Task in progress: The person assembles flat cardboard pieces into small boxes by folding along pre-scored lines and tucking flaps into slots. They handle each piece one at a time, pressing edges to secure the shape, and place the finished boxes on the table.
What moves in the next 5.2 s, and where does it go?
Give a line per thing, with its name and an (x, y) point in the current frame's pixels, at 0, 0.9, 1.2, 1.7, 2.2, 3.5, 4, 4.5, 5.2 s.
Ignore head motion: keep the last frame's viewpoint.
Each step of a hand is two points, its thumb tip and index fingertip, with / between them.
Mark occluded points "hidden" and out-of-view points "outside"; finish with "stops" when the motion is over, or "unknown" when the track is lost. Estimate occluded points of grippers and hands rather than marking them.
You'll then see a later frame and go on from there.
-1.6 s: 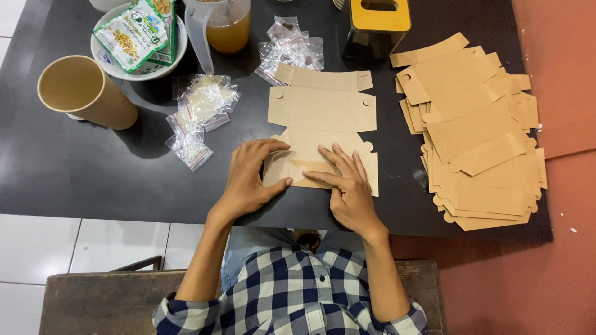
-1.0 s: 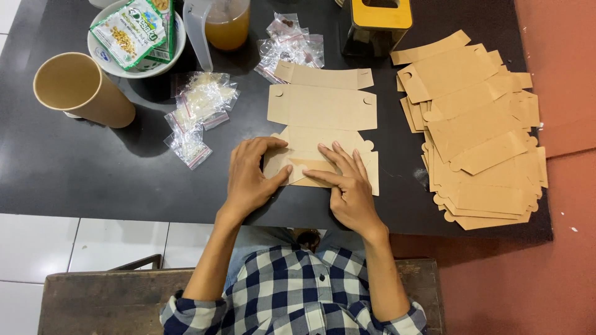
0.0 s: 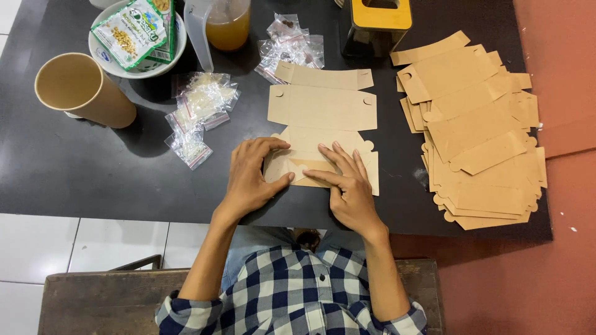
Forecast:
flat cardboard box blank: (323, 128) (323, 129) (323, 130) (327, 133) (330, 139) (319, 205) (322, 196) (296, 191) (302, 192)
left hand: (292, 177)/(289, 148) (292, 181)/(289, 149) (291, 170)/(286, 150) (294, 189)/(299, 172) (286, 197)/(303, 197) (392, 272)/(380, 238) (341, 217)/(342, 184) (317, 224)/(327, 185) (297, 184)/(300, 142)
right hand: (337, 184)/(302, 173) (338, 183)/(307, 171) (334, 180)/(310, 171) (362, 191)/(362, 176) (373, 197)/(358, 201) (396, 218)/(382, 212) (401, 201)/(390, 184) (340, 212)/(326, 200) (316, 221)/(312, 198)

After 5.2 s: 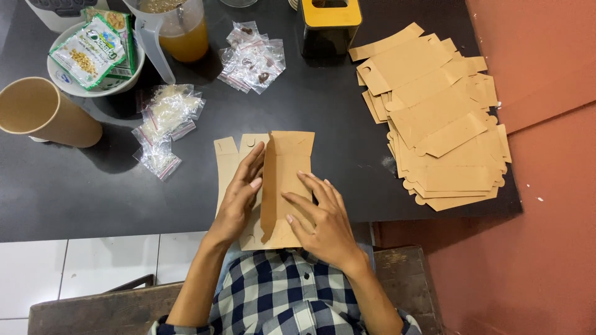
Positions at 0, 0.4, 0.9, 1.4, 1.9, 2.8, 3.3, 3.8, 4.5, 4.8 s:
flat cardboard box blank: (270, 189) (273, 173) stops
left hand: (261, 181)/(262, 141) (293, 200)/(284, 157) stops
right hand: (288, 217)/(282, 194) (295, 200)/(287, 179) (310, 187)/(329, 136) (307, 146)/(330, 112) (307, 181)/(331, 134) (305, 146)/(329, 108) (306, 187)/(331, 137) (307, 186)/(329, 138) (307, 173)/(330, 125) (309, 198)/(330, 140)

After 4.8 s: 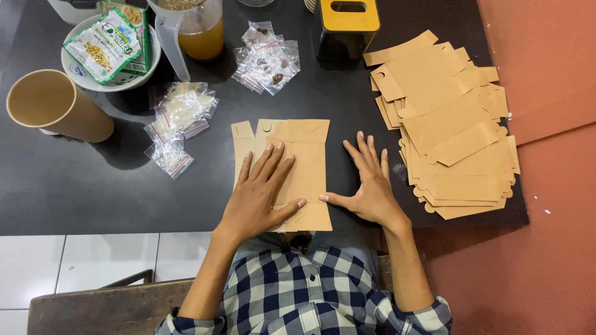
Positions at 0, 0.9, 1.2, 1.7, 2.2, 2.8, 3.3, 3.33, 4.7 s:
flat cardboard box blank: (284, 175) (284, 175) (286, 176) (289, 175) (290, 173) (323, 176) (321, 176) (321, 175) (324, 180)
left hand: (305, 203)/(295, 159) (302, 189)/(279, 148) (302, 193)/(281, 149) (291, 191)/(279, 142) (315, 186)/(303, 124) (295, 183)/(289, 158) (276, 182)/(251, 151) (275, 182)/(252, 150) (307, 194)/(308, 172)
right hand: (320, 201)/(342, 143) (319, 166)/(345, 128) (318, 204)/(343, 153) (330, 148)/(341, 147) (345, 176)/(332, 169) (407, 181)/(403, 167) (323, 193)/(320, 170) (320, 193)/(318, 170) (375, 179)/(362, 154)

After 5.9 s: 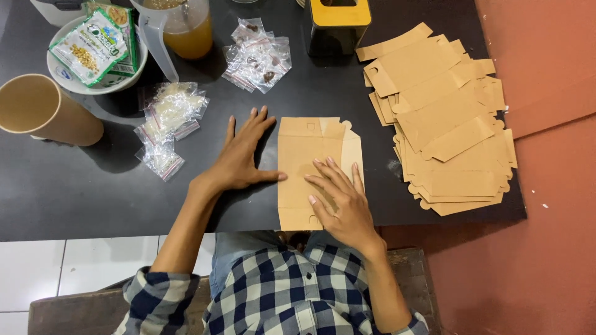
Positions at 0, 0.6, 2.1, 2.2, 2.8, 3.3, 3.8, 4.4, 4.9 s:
left hand: (287, 182)/(274, 120) (285, 209)/(272, 140) (289, 206)/(277, 140) (290, 206)/(276, 139) (285, 154)/(270, 111) (283, 136)/(274, 109) (281, 146)/(270, 120) (277, 189)/(272, 144) (282, 176)/(271, 139)
right hand: (309, 197)/(303, 178) (309, 197)/(303, 179) (310, 199)/(304, 181) (323, 189)/(317, 177) (331, 187)/(338, 167) stops

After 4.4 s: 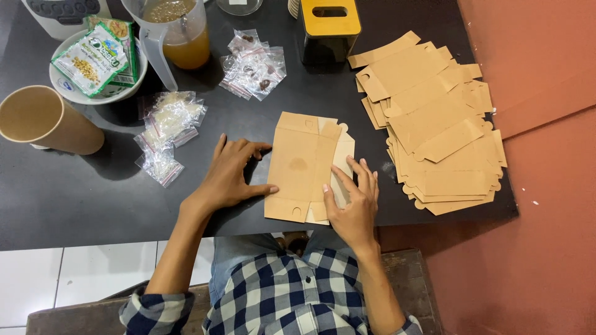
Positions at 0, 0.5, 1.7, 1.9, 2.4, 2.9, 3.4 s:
flat cardboard box blank: (308, 167) (307, 167) (284, 164) (280, 166) stops
left hand: (275, 191)/(269, 148) (279, 179)/(268, 143) (229, 196)/(213, 157) (265, 208)/(256, 165) (323, 231)/(325, 205) (322, 237)/(326, 200) (328, 233)/(324, 197)
right hand: (325, 189)/(332, 170) (328, 187)/(331, 166) (315, 190)/(313, 171) (361, 183)/(351, 168) (356, 213)/(349, 195) (361, 205)/(357, 181) (361, 199)/(362, 175)

